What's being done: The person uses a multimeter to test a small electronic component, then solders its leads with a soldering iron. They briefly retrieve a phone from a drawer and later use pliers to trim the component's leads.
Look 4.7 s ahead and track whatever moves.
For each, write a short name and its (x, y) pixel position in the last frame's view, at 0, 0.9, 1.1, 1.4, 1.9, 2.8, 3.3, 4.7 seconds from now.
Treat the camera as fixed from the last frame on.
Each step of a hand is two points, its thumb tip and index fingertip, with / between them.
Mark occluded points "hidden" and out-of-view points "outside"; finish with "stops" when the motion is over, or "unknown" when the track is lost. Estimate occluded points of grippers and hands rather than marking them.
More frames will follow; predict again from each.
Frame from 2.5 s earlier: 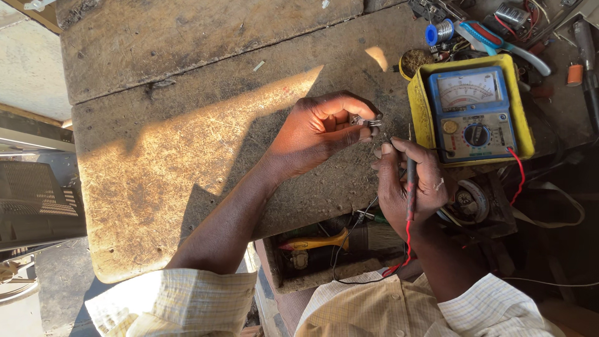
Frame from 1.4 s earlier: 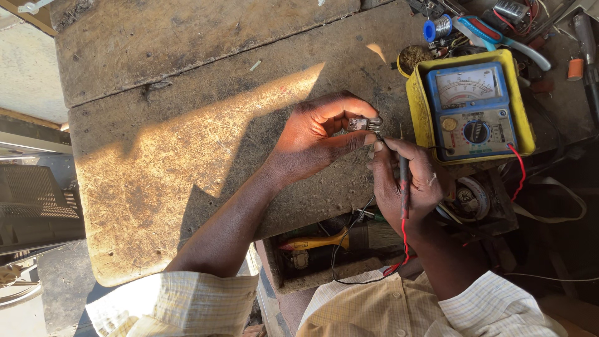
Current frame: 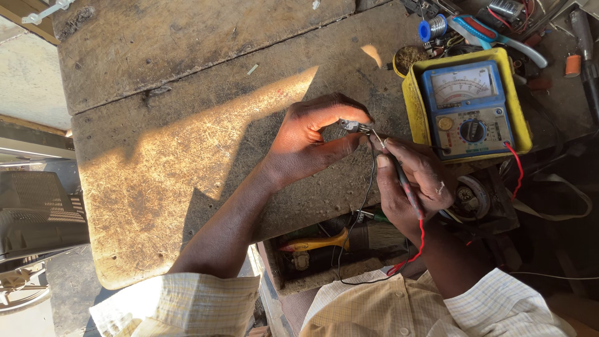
test probe with red lead: (406, 185) (413, 188) (413, 189) (409, 184) (409, 187) (395, 179) (397, 180) (402, 181)
right hand: (384, 157)/(389, 142) (383, 156)/(393, 141) (385, 158)/(394, 143) (382, 153)/(389, 140) (381, 156)/(387, 142) (369, 152)/(381, 138) (372, 147)/(388, 137) (382, 151)/(394, 137)

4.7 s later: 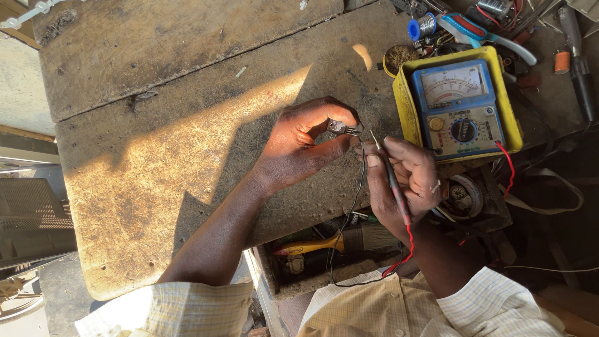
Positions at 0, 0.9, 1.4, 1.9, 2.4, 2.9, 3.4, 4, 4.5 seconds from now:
left hand: (350, 144)/(354, 124) (350, 145)/(353, 123) (350, 145)/(355, 123) (350, 146)/(355, 125) (351, 144)/(354, 124) (348, 145)/(353, 125) (353, 145)/(357, 128) (355, 152)/(356, 135) (353, 152)/(358, 136)
right hand: (374, 156)/(385, 141) (367, 159)/(374, 148) (367, 154)/(375, 144) (366, 154)/(374, 144) (368, 152)/(377, 141) (368, 152)/(378, 140) (362, 148)/(378, 135) (374, 146)/(390, 133) (370, 146)/(386, 134)

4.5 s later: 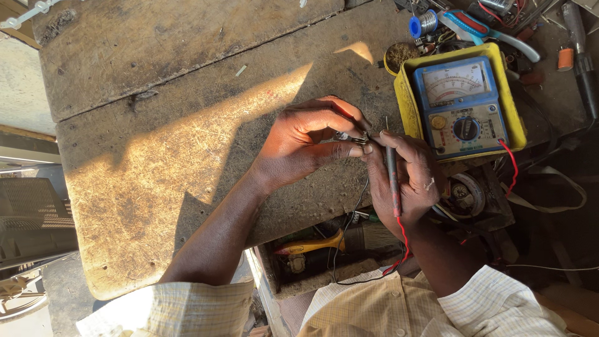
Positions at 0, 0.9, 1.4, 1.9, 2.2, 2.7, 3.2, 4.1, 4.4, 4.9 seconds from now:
small black transistor: (346, 137) (343, 133) (343, 131) (343, 132) (343, 132) (343, 131) (343, 132) (348, 123) (341, 123) (318, 117)
test probe with red lead: (393, 182) (402, 184) (394, 193) (396, 193) (397, 193) (397, 192) (396, 190) (386, 189) (387, 190) (389, 223)
black test lead wire: (353, 213) (350, 212) (350, 212) (346, 212) (345, 212) (345, 211) (345, 211) (346, 225) (337, 234) (339, 265)
left hand: (354, 153)/(358, 136) (352, 150)/(355, 132) (353, 148)/(353, 130) (355, 150)/(355, 132) (354, 148)/(355, 130) (354, 148)/(355, 130) (354, 148)/(355, 131) (341, 119)/(349, 116) (334, 118)/(351, 107) (312, 110)/(319, 93)
right hand: (370, 147)/(387, 134) (382, 153)/(394, 133) (368, 159)/(379, 149) (368, 158)/(375, 147) (367, 159)/(377, 148) (367, 159)/(375, 150) (367, 156)/(375, 146) (364, 149)/(370, 144) (364, 153)/(370, 147) (382, 173)/(378, 163)

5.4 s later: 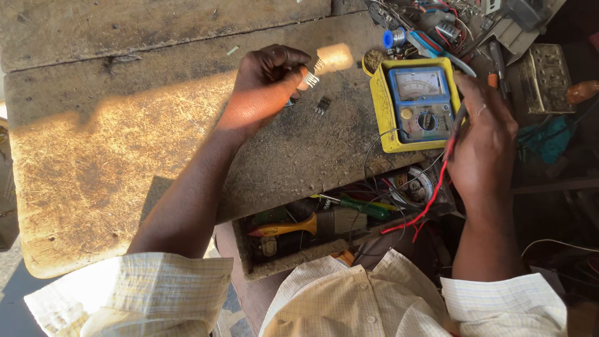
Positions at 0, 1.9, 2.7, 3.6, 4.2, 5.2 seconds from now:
small black transistor: (309, 79) (306, 74) hidden (331, 85) (320, 74) (307, 125)
black test lead wire: (367, 164) (316, 45) (324, 82) stops
small yellow flux tin: (374, 62) (374, 62) (379, 71) (343, 88) (359, 81) (368, 92)
left hand: (304, 70)/(311, 60) (307, 67)/(310, 58) (321, 83)/(323, 73) (333, 84)/(329, 78) (320, 70)/(317, 68) (308, 112)/(309, 113)
right hand: (456, 116)/(454, 78) (393, 8)/outside (371, 83)/(395, 41) (339, 107)/(359, 61) (351, 91)/(377, 67) (512, 136)/(532, 129)

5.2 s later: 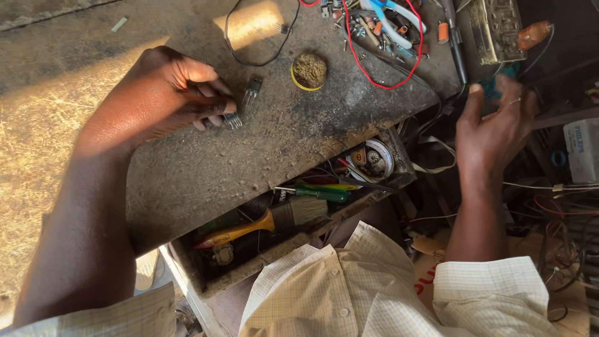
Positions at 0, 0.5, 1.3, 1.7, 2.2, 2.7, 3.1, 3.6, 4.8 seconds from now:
small black transistor: (231, 117) (227, 108) (223, 101) (222, 99) (222, 100) (223, 99) (223, 99) (218, 99) (221, 94)
soldering iron with black handle: (454, 37) (454, 37) (444, 66) (344, 103) (337, 103) (337, 102) (334, 104) (323, 110) (373, 96)
left hand: (228, 100)/(231, 100) (215, 76)/(220, 86) (216, 74)/(218, 82) (209, 65)/(213, 76) (204, 57)/(216, 76) (206, 59)/(213, 71) (207, 66)/(212, 77) (212, 71)/(211, 80) (219, 71)/(218, 77)
right hand: (476, 95)/(497, 85) (476, 76)/(470, 85) (489, 118)/(485, 113) (363, 108)/(363, 98) (353, 108)/(354, 93) (350, 104)/(353, 99) (345, 105)/(348, 99) (333, 117)/(338, 107) (393, 111)/(398, 106)

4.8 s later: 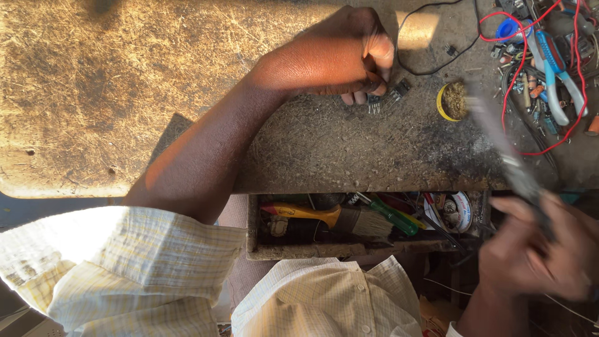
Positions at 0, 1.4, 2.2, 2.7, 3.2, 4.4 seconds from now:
soldering iron with black handle: (518, 174) (463, 169) (500, 174) (493, 175) (459, 170) (460, 170)
right hand: (536, 200)/(546, 200) (481, 178)/(490, 178) (520, 192)/(530, 185) (511, 194)/(519, 190) (475, 183)/(485, 182) (473, 184)/(488, 176)

